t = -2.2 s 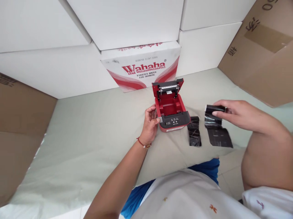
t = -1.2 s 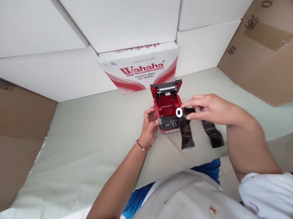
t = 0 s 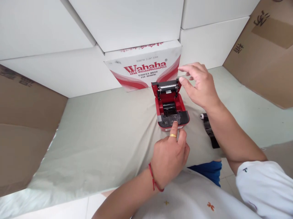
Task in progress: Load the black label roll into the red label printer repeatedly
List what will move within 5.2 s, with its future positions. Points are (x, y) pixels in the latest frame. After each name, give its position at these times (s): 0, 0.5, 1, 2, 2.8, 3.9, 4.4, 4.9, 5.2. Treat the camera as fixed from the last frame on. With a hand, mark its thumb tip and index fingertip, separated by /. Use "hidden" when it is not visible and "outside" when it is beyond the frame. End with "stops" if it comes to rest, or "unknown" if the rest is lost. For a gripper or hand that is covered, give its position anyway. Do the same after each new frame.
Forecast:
black label roll with white core: (169, 108) (170, 110) hidden hidden (169, 108) (195, 124) (194, 130) stops
black label roll with white core: (206, 120) (206, 120) (206, 120) (206, 120) (206, 120) (206, 120) (208, 118) (205, 127) (188, 132)
left hand: (180, 142)/(181, 133) (184, 135)/(183, 120) (184, 140)/(183, 122) (157, 117)/(148, 104) (159, 116)/(154, 103) (158, 116)/(155, 104) (157, 116)/(155, 105) (157, 116)/(152, 107) (168, 142)/(169, 127)
right hand: (180, 79)/(174, 73) (177, 95)/(170, 85) (182, 108)/(175, 111) (194, 127)/(177, 122) (180, 107)/(171, 110) (198, 122)/(194, 118) (209, 117)/(203, 113) (206, 130)/(198, 120) (188, 137)/(178, 132)

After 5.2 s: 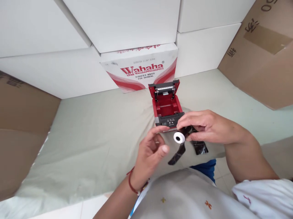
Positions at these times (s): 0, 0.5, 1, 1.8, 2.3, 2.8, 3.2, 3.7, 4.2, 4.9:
black label roll with white core: (184, 135) (186, 144) (169, 107) (165, 109) (166, 111) (169, 120) stops
left hand: (165, 144)/(166, 129) (180, 145)/(188, 136) (173, 144)/(178, 135) (176, 143)/(179, 143) (178, 145)/(178, 147) (180, 147)/(181, 146) (181, 145)/(181, 147) (179, 144)/(179, 146) (161, 131)/(163, 139) (157, 108)/(147, 101)
right hand: (185, 138)/(175, 133) (186, 145)/(174, 140) (172, 107)/(167, 103) (167, 102)/(164, 102) (172, 82)/(168, 80) (178, 106)/(173, 103) (183, 115)/(178, 115) (182, 115)/(175, 111) (181, 119)/(173, 112) (181, 120)/(173, 113)

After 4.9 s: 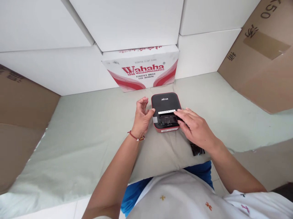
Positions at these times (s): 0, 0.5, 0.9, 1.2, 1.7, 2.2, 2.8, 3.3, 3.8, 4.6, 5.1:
black label roll with white core: (197, 148) (197, 148) (197, 148) (197, 148) (197, 148) (197, 148) (197, 148) (197, 148) (197, 148) (185, 125) (163, 105)
black label roll with white core: (168, 120) (168, 120) (168, 120) (168, 120) (168, 120) (165, 111) (166, 110) (166, 107) (208, 118) stops
left hand: (156, 107)/(146, 100) (154, 115)/(150, 101) (157, 118)/(148, 97) (157, 118)/(149, 98) (157, 118)/(151, 100) stops
right hand: (180, 120)/(171, 113) (183, 129)/(169, 128) (184, 132)/(173, 131) (180, 128)/(173, 119) (173, 117)/(170, 119) (171, 108)/(169, 109) (170, 110)/(166, 107) (170, 108)/(165, 104) (206, 116)/(208, 113) (191, 128)/(183, 120) (168, 106)/(164, 101)

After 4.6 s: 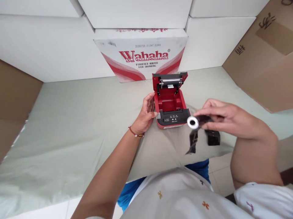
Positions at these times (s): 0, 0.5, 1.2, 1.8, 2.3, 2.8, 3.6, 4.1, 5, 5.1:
black label roll with white core: (200, 122) (168, 99) (168, 101) (167, 104) (169, 104) stops
left hand: (159, 114)/(155, 94) (159, 114)/(154, 94) (159, 112)/(155, 94) (170, 126)/(176, 115) (180, 139)/(181, 118) (183, 142)/(185, 124) (182, 142)/(184, 126) (171, 128)/(176, 115) (161, 114)/(150, 93) (160, 114)/(153, 94)
right hand: (200, 125)/(190, 117) (172, 101)/(167, 95) unknown

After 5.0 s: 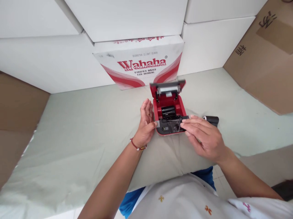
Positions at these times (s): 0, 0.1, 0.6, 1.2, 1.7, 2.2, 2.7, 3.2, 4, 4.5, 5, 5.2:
black label roll with white core: (168, 112) (168, 112) (168, 113) (184, 108) (197, 127) stops
black label roll with white core: (211, 121) (211, 121) (211, 121) (211, 121) (211, 121) (211, 121) (220, 117) (195, 121) (162, 112) (164, 115) (176, 113) (174, 113)
left hand: (160, 122)/(149, 100) (159, 122)/(152, 101) (159, 123)/(154, 103) (158, 123)/(154, 103) (158, 122)/(155, 102) (158, 122)/(155, 103) (158, 122)/(155, 102) (158, 123)/(155, 103) (158, 123)/(154, 102) (158, 122)/(153, 104) (168, 138)/(178, 134) (167, 135)/(176, 132)
right hand: (188, 133)/(177, 127) (185, 125)/(176, 122) (172, 106)/(171, 112) (187, 112)/(181, 104) (206, 119)/(201, 115) (213, 118)/(209, 115) (217, 116)/(212, 111) (199, 120)/(193, 112) (169, 108)/(164, 105) (183, 138)/(173, 129) (187, 137)/(174, 130) (187, 136)/(175, 131)

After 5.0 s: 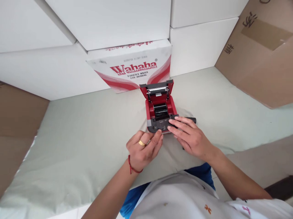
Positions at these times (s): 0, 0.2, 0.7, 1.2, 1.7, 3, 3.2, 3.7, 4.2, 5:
black label roll with white core: (161, 111) (160, 111) (158, 111) (157, 110) (158, 112) (158, 125) (158, 125) (158, 125) (159, 111) (163, 110)
left hand: (159, 136)/(166, 131) (158, 134)/(165, 130) (158, 134)/(162, 132) (158, 133)/(160, 132) (158, 133)/(161, 132) (146, 127)/(144, 120) (146, 121)/(138, 108) (150, 120)/(141, 102) (150, 121)/(145, 105) (151, 122)/(147, 106)
right hand: (177, 134)/(164, 128) (177, 134)/(165, 130) (168, 83)/(162, 67) (170, 110)/(164, 95) (163, 92)/(158, 85) (171, 132)/(161, 126) (171, 135)/(160, 129) (173, 134)/(160, 128) (162, 106)/(157, 106) (166, 109)/(162, 105)

